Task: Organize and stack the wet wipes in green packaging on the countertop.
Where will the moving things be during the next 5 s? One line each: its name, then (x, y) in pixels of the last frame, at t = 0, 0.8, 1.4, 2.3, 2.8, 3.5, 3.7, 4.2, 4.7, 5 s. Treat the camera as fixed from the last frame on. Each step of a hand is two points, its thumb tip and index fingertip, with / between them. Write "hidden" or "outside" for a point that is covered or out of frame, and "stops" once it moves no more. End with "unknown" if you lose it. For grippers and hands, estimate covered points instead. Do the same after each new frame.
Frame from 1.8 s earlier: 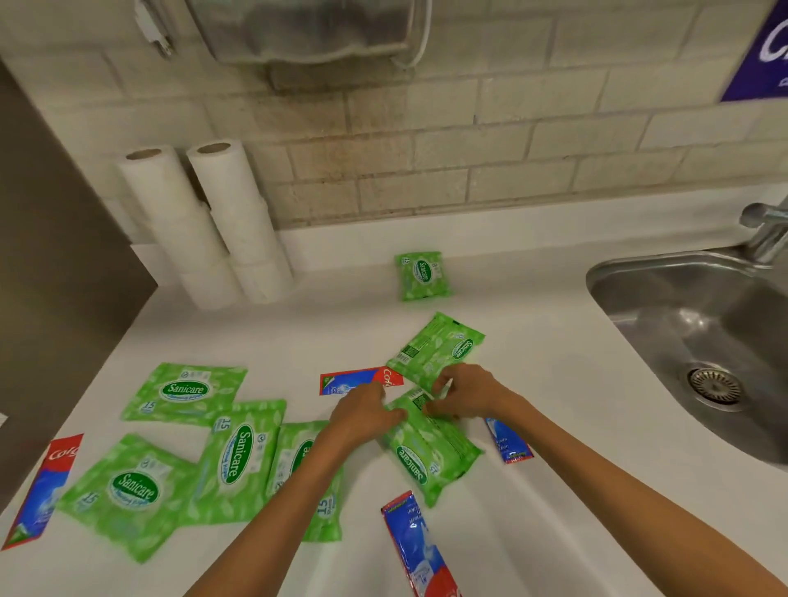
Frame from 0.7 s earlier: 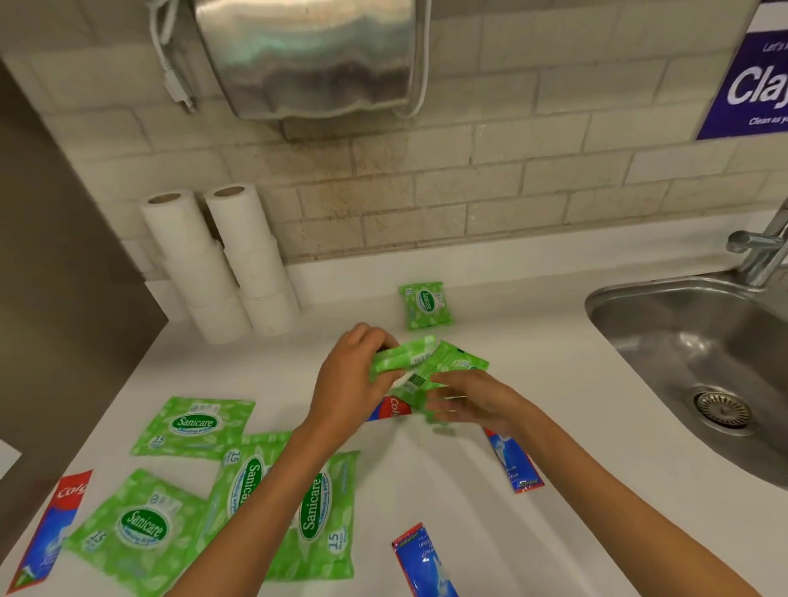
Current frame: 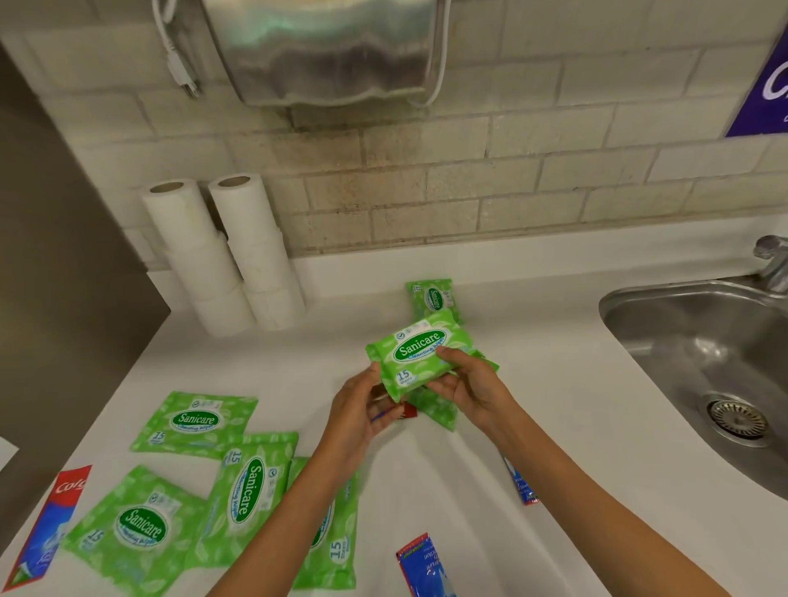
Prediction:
green Sanicare wet wipes pack: (420, 352) (413, 343) (436, 294) stops
green Sanicare wet wipes pack: (323, 523) (323, 523) (323, 523) (323, 523) (323, 523) (323, 523) (323, 523) (345, 500) (353, 480) (354, 448)
left hand: (382, 368)/(392, 370) (403, 337)/(405, 341) (433, 298)/(424, 303) (432, 294)/(422, 303) (416, 291)/(400, 299) (328, 405)/(325, 396) (309, 453)/(297, 439) (343, 499)/(299, 474) (350, 476)/(325, 447) (349, 428)/(335, 400)
right hand: (430, 352)/(427, 346) (424, 355)/(419, 357) (476, 313)/(472, 318) (478, 322)/(475, 319) (465, 313)/(461, 312) (369, 396)/(369, 389) (354, 427)/(355, 422) (357, 470)/(367, 474) (362, 460)/(365, 444) (359, 437)/(359, 424)

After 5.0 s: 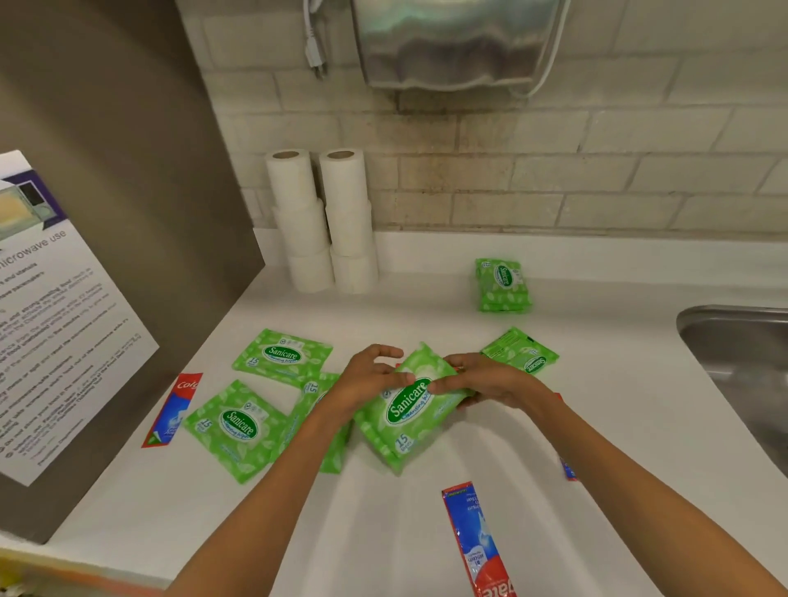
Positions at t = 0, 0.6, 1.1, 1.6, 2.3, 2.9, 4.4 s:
green Sanicare wet wipes pack: (410, 405) (459, 316) (465, 327) (499, 280) (505, 278) (507, 274) (509, 270)
green Sanicare wet wipes pack: (517, 356) (517, 356) (517, 356) (517, 356) (517, 356) (517, 356) (490, 323)
left hand: (416, 378)/(404, 354) (433, 319)/(431, 327) (463, 321)/(461, 321) (491, 271)/(485, 274) (520, 303)/(504, 266) (517, 294)/(496, 263) (461, 324)/(473, 307)
right hand: (425, 386)/(424, 377) (466, 327)/(463, 321) (507, 313)/(511, 321) (546, 296)/(543, 298) (543, 307)/(541, 304) (542, 310)/(541, 308) (506, 316)/(490, 336)

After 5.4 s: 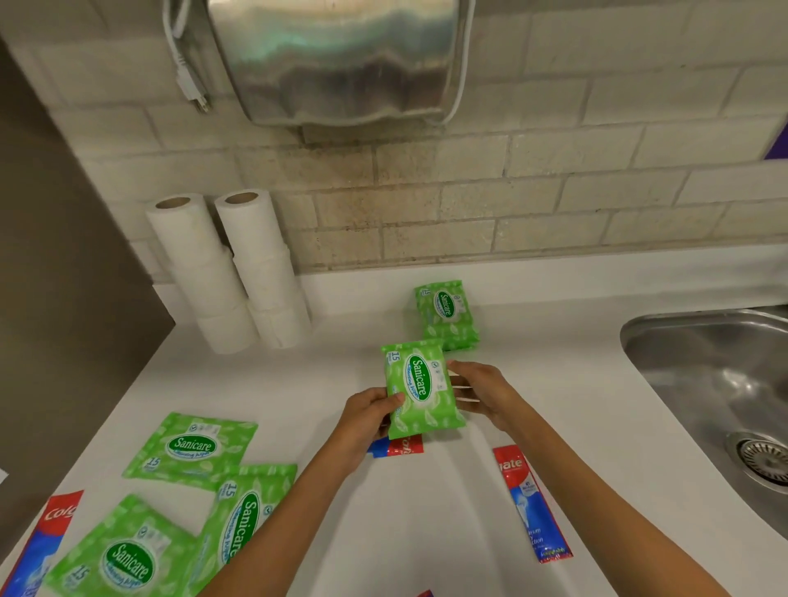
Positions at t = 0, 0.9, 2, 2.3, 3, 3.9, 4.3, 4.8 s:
green Sanicare wet wipes pack: (421, 388) (448, 306) stops
green Sanicare wet wipes pack: (243, 523) (243, 523) (243, 523) (243, 523) (259, 524) (343, 401) (369, 349) (374, 332)
left hand: (404, 398)/(407, 396) (435, 303)/(429, 310) (338, 414)/(338, 404) (249, 463)/(241, 452) (258, 509)/(235, 492) (328, 418)/(331, 413) (361, 359)/(359, 356) (366, 344)/(358, 343)
right hand: (444, 363)/(439, 370) (494, 351)/(487, 353) (374, 406)/(373, 397) (301, 478)/(305, 482) (282, 499)/(283, 500) (357, 372)/(361, 377) (402, 363)/(401, 365) (401, 362)/(399, 363)

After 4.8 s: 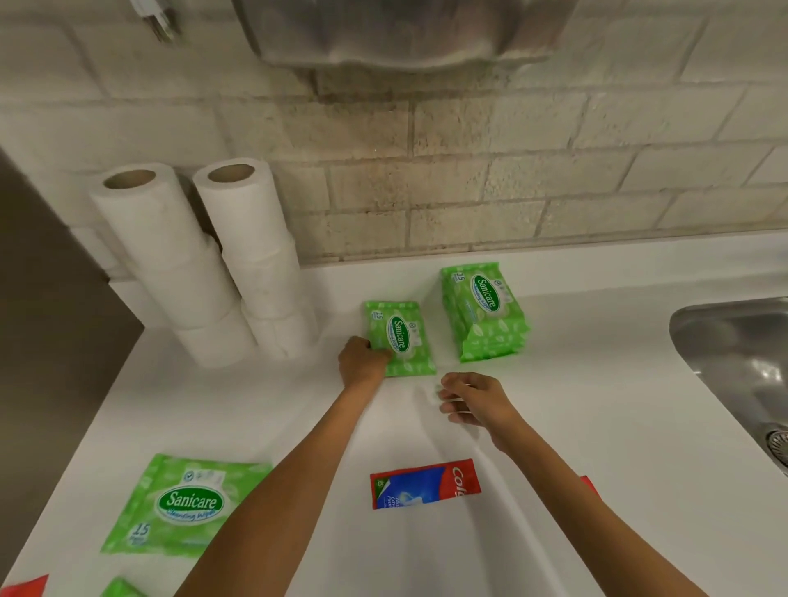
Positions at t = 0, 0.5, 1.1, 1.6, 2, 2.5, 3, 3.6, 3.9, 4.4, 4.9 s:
green Sanicare wet wipes pack: (188, 503) (188, 503) (188, 503) (196, 509) (204, 508) (285, 455) (378, 407) (402, 333) stops
left hand: (391, 352)/(380, 350) (390, 347)/(365, 339) (316, 409)/(312, 402) (141, 506)/(149, 489) (119, 529)/(127, 511) (237, 471)/(245, 473) (361, 416)/(362, 414) (387, 344)/(385, 346) (383, 344)/(382, 347) (390, 350)/(372, 352) (335, 410)/(331, 397)
right hand: (442, 379)/(440, 382) (440, 380)/(437, 380) (347, 430)/(350, 415) (195, 524)/(229, 453) (197, 538)/(236, 471) (300, 446)/(303, 454) (419, 406)/(415, 411) (450, 385)/(442, 386) (450, 386)/(442, 387) (438, 384)/(431, 386) (360, 435)/(359, 423)

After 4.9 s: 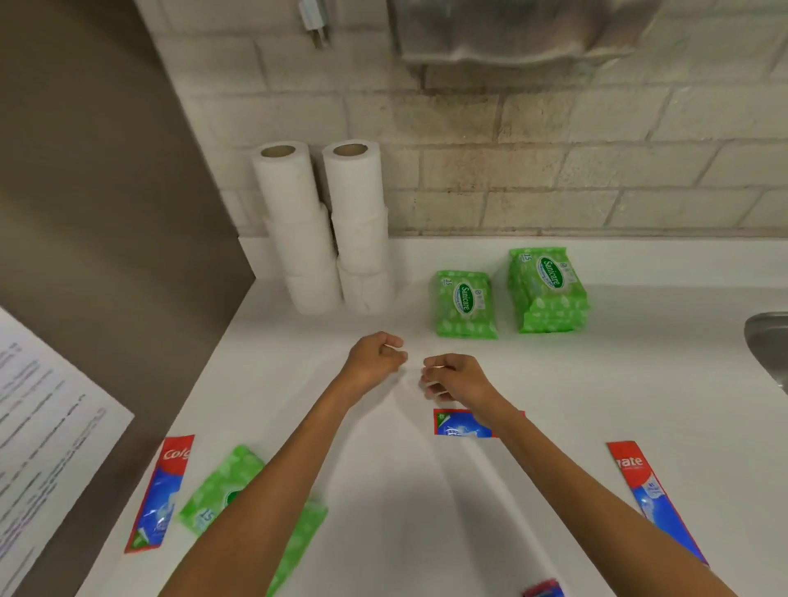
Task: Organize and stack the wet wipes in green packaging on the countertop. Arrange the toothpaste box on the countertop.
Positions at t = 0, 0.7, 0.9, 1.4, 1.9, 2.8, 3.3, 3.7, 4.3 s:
green Sanicare wet wipes pack: (252, 517) (247, 535) (247, 536) (328, 465) (423, 408) (467, 304) stops
left hand: (404, 353)/(400, 345) (223, 461)/(229, 442) (213, 474)/(219, 457) (254, 438)/(254, 422) (400, 426)/(403, 420) (448, 318)/(451, 315) (442, 307)/(443, 306) (441, 309)/(428, 301) (453, 350)/(452, 339)
right hand: (424, 375)/(423, 368) (250, 542)/(281, 485) (256, 547)/(277, 503) (344, 464)/(348, 448) (442, 402)/(442, 415) (513, 343)/(509, 348) (509, 344)/(504, 348) (511, 344)/(505, 348) (502, 360)/(496, 362)

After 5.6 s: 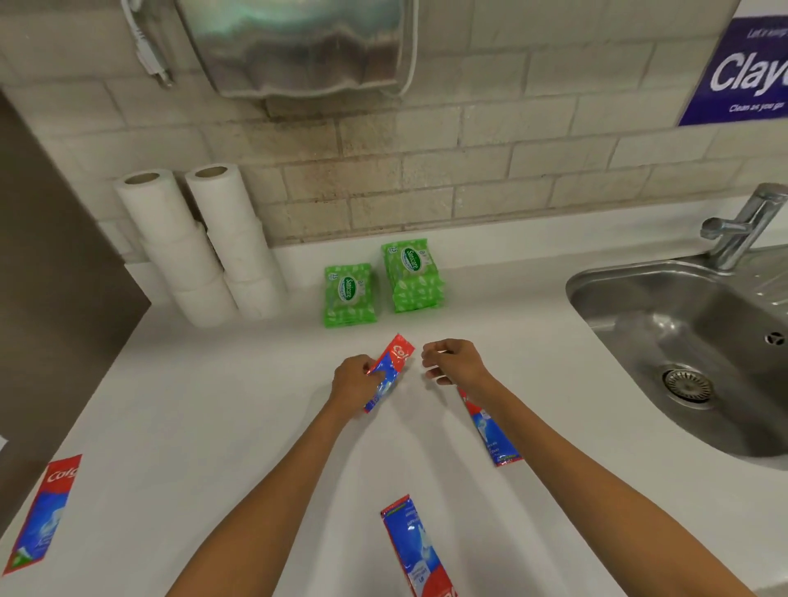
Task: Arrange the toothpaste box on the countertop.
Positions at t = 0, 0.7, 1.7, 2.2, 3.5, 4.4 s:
red and blue Colgate toothpaste pack: (388, 370) (481, 311) (486, 297) (481, 285) (481, 277) (481, 277)
red and blue Colgate toothpaste pack: (490, 430) (490, 430) (490, 430) (490, 430) (493, 434) (509, 308)
left hand: (378, 375)/(377, 375) (474, 309)/(476, 315) (479, 317)/(470, 312) (471, 321)/(462, 315) (493, 429)/(467, 387) (497, 279)/(490, 272)
right hand: (425, 358)/(421, 352) (489, 320)/(488, 325) (491, 319)/(490, 302) (487, 301)/(482, 291) (491, 342)/(486, 331) (516, 320)/(515, 320)

